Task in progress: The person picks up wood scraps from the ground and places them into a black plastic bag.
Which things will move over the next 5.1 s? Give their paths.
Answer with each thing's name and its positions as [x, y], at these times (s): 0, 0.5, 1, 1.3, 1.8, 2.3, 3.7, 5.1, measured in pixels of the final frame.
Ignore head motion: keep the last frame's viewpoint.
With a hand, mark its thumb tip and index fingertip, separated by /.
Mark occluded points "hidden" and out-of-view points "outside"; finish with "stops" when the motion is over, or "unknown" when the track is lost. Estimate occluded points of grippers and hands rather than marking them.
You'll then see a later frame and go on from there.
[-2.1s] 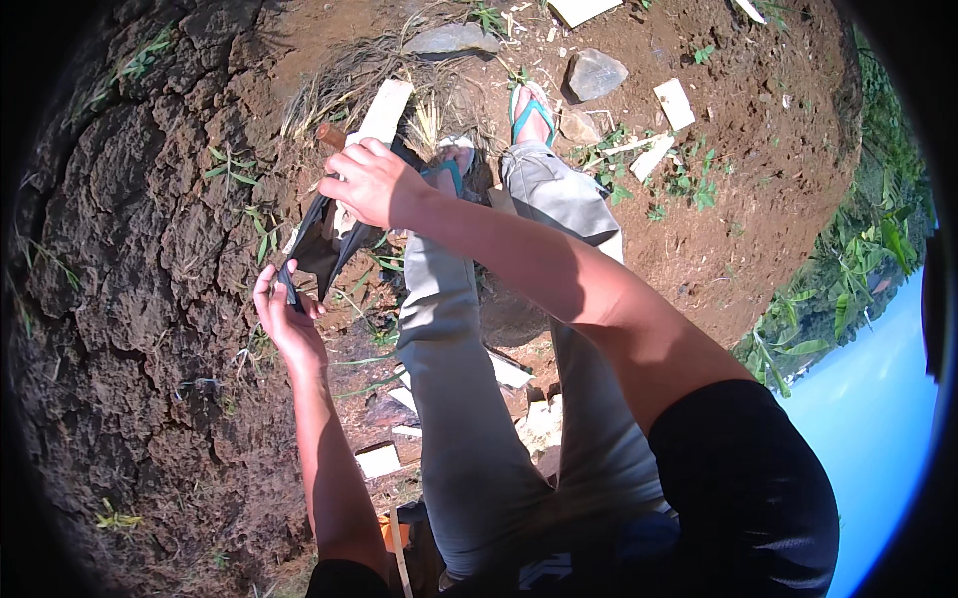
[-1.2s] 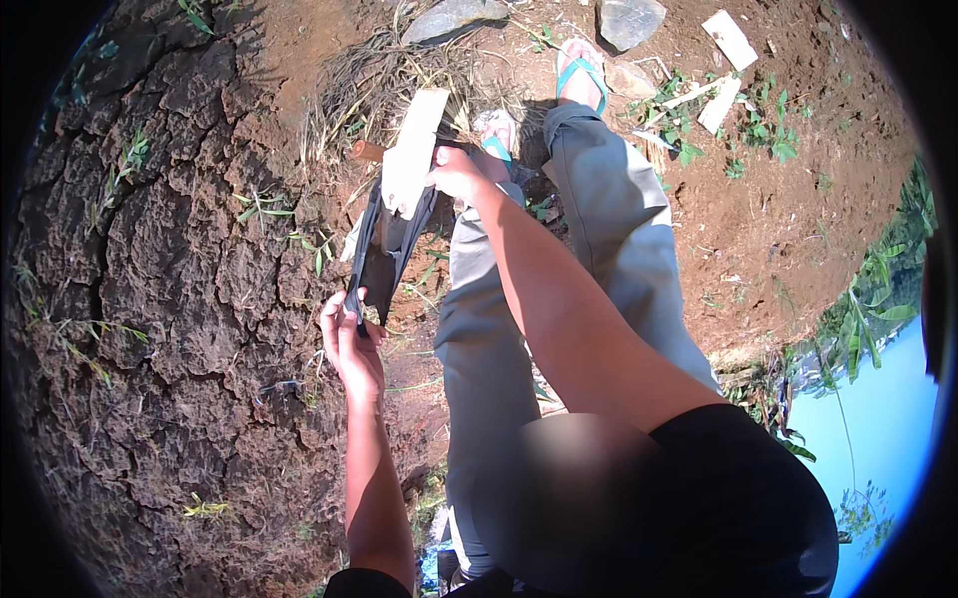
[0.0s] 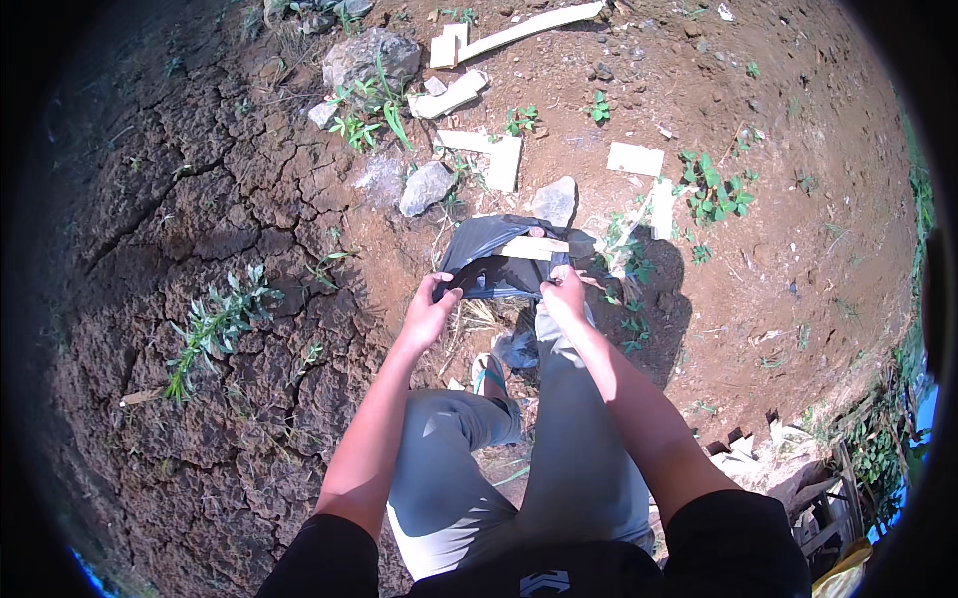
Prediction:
black plastic bag: [498, 260] [518, 235] [539, 201] [522, 220] [524, 224] [529, 223] stops
small metal nails: hidden hidden [585, 136] [585, 136] [585, 136] [585, 136] [604, 132] [592, 140]
left hand: [458, 289]/[451, 278] [476, 230]/[472, 220] [498, 237]/[497, 228] [493, 264]/[492, 256] [483, 245]/[484, 239] [488, 248]/[489, 241] [488, 243]/[488, 237] [483, 231]/[486, 226]
right hand: [545, 285]/[550, 273] [559, 258]/[562, 250] [615, 143]/[616, 133] [615, 130]/[620, 132] [612, 137]/[613, 137] [600, 134]/[608, 137] [621, 134]/[625, 146] [606, 143]/[598, 140]

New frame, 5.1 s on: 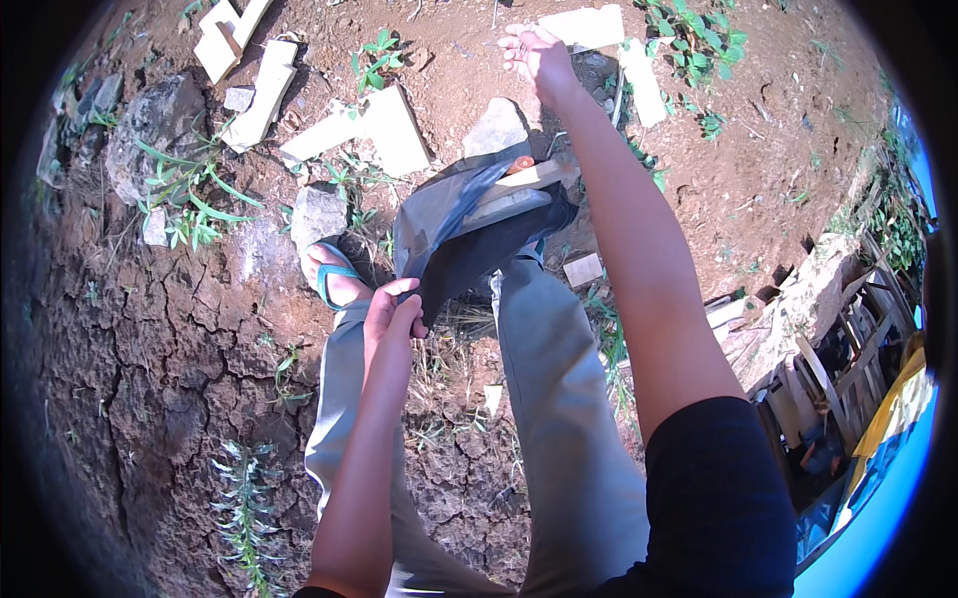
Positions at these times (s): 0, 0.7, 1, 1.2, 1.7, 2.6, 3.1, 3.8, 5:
black plastic bag: [472, 224] [454, 228] [459, 225] [430, 239] [450, 229] [451, 231] [452, 236] [444, 231] [432, 235]
small metal nails: [512, 48] [486, 60] [503, 15] [463, 23] [489, 37] [492, 49] [503, 53] [471, 230] hidden
left hand: [418, 299]/[417, 283] [400, 300]/[398, 285] [416, 294]/[413, 277] [398, 310]/[393, 293] [414, 301]/[409, 283] [416, 300]/[414, 287] [418, 299]/[416, 284] [414, 289]/[414, 275] [403, 296]/[401, 279]
right hand: [520, 32]/[504, 33] [478, 57]/[484, 44] [510, 21]/[513, 16] [477, 32]/[481, 31] [486, 36]/[495, 24] [486, 54]/[495, 46] [503, 41]/[498, 47] [482, 236]/[465, 219] [457, 149]/[473, 118]

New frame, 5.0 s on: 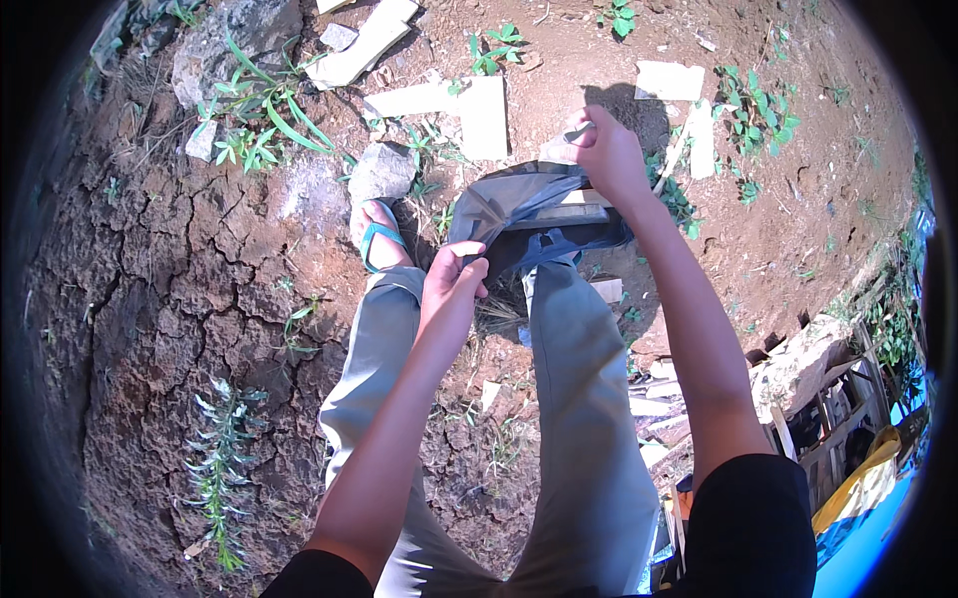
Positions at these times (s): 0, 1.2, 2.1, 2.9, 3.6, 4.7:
black plastic bag: [527, 217] [510, 228] [454, 229] [476, 231] [492, 231] [472, 224]
wide pale wood board: [484, 118] [525, 113] hidden [515, 224] [569, 204] hidden
curved pale wood offcut: [364, 48] [364, 48] [377, 36] [469, 98] [565, 231] [505, 231]
left hand: [484, 264]/[484, 248] [490, 275]/[486, 263] [500, 279]/[491, 264] [456, 272]/[458, 255] [455, 275]/[462, 254] [490, 279]/[483, 263]
right hand: [561, 150]/[581, 129] [557, 143]/[551, 103] [399, 21]/outside [501, 99]/[569, 35] [589, 213]/[632, 195] [482, 100]/[511, 70]

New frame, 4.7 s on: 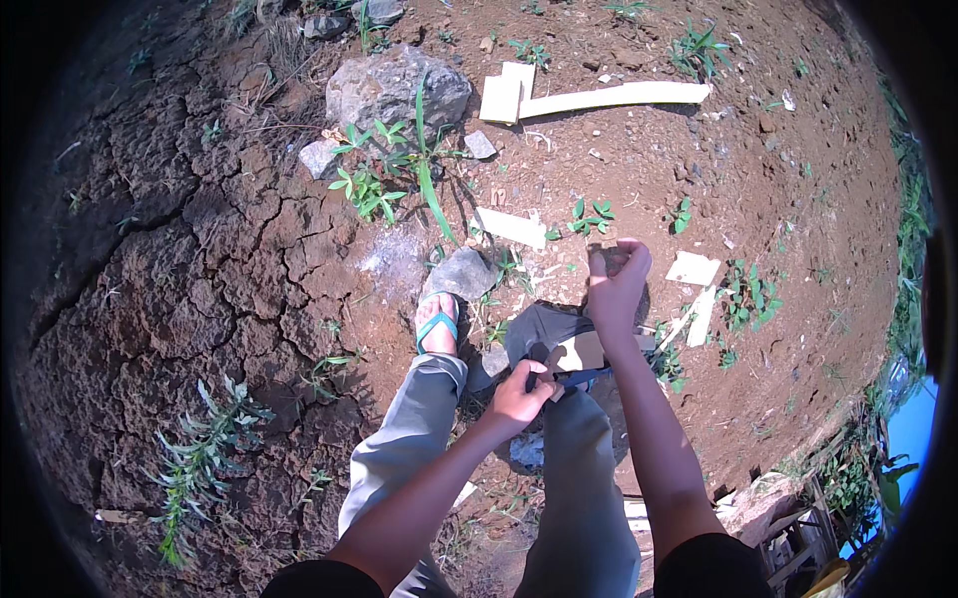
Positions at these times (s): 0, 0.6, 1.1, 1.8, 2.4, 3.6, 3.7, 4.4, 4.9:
pair of small wood blocks: [507, 93] [514, 89] [512, 91] [552, 103] [643, 342] [591, 339] [592, 339] [579, 351] [577, 344]
long pale wood strip: [614, 96] [614, 96] [614, 96] [611, 94] [709, 351] [680, 390] [681, 391] [687, 395] [701, 397]
narrow pale wood slat: [510, 227] [510, 227] [510, 227] [510, 227] [510, 227] [510, 227] [510, 227] [526, 222] [546, 219]
left hand: [549, 385]/[543, 372] [540, 382]/[532, 366] [543, 390]/[538, 375] [528, 384]/[522, 372] [526, 363]/[522, 343] [544, 377]/[550, 360] [545, 377]/[551, 361] [563, 397]/[562, 384] [547, 382]/[546, 364]
right hand: [597, 257]/[622, 244] [511, 105]/[552, 80] [518, 103]/[532, 82] [548, 98]/[577, 116] [634, 345]/[661, 331] [549, 344]/[576, 362] [546, 344]/[574, 362] [542, 228]/[546, 204] [568, 234]/[567, 222]

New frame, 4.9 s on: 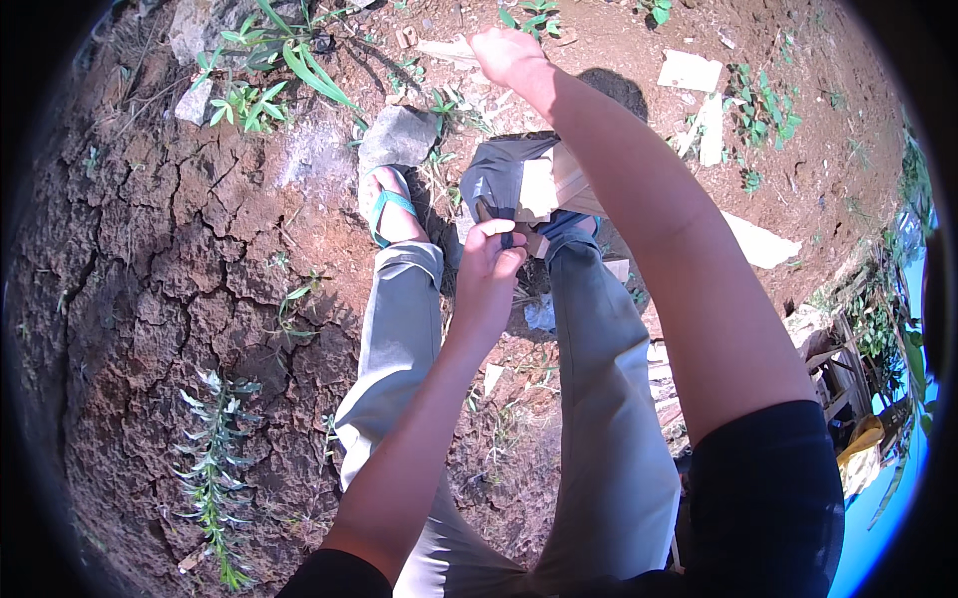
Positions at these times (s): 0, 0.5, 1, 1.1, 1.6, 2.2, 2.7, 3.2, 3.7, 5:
black plastic bag: [512, 182] [519, 189] [524, 198] [530, 197] [542, 191] [543, 195] [540, 196] [538, 206] [551, 210] [546, 215]
pair of small wood blocks: [537, 187] [542, 173] [544, 180] [548, 181] [557, 180] [534, 181] [532, 179] [541, 190] [549, 190] [537, 190]
long pale wood strip: [741, 236] [712, 222] [718, 226] [722, 227] [724, 220] [697, 210] [693, 208] [708, 218] [716, 222] [694, 206]
narrow pale wood slat: [452, 49] [617, 246] [608, 228] [605, 213] [578, 222] [542, 220] [535, 224] [553, 228] hidden hidden
short pale wood slat: [711, 129] [711, 129] [711, 129] [711, 129] [711, 129] [715, 122] [727, 165] [651, 289] [639, 238] hidden
left hand: [513, 249]/[506, 225] [495, 233]/[486, 207] [495, 239]/[487, 212] [500, 238]/[491, 211] [506, 238]/[503, 213] [497, 231]/[485, 217] [502, 230]/[484, 215] [502, 254]/[488, 233] stops
right hand: [487, 57]/[482, 45] [662, 291]/[668, 265] [647, 274]/[645, 258] [645, 261]/[643, 246] [595, 251]/[601, 235] [696, 146]/[712, 141] [693, 169]/[705, 170] [639, 311]/[633, 271] [609, 261]/[626, 221] [682, 178]/[681, 171]

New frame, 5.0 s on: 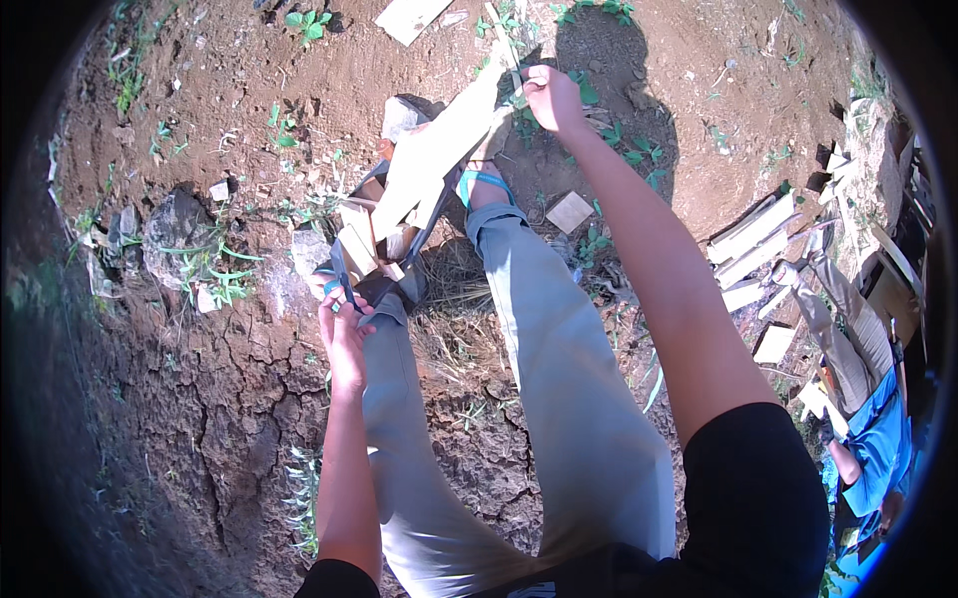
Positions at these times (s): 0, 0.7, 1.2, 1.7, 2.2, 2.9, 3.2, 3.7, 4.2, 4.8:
black plastic bag: [382, 247] [378, 240] [380, 238] [379, 241] [376, 253] [381, 238] [370, 240] [369, 235] [362, 238] [355, 247]
long pale wood strip: [437, 149] [454, 188] [463, 195] [449, 179] [418, 167] [465, 163] [471, 172] [472, 161] [470, 160] [453, 147]
short pale wood slat: hidden [428, 238] [434, 244] [427, 234] [435, 225] [445, 213] [442, 221] [442, 209] [437, 211] [424, 203]
thin wood sticks: [506, 45] outside outside [522, 20] [512, 74] [492, 30] [463, 15] [450, 10] [432, 21] outside
flat rectangular wood piece: [412, 15] [412, 15] [412, 15] [412, 15] [412, 15] [412, 15] [407, 10] [392, 2] [377, 7] [422, 12]
right hand: [531, 83]/[527, 77] outside outside [524, 33]/[540, 37] [519, 92]/[532, 99] [458, 8]/[469, 14] [424, 5]/[446, 11] [404, 7]/[425, 6] [396, 12]/[431, 7] outside

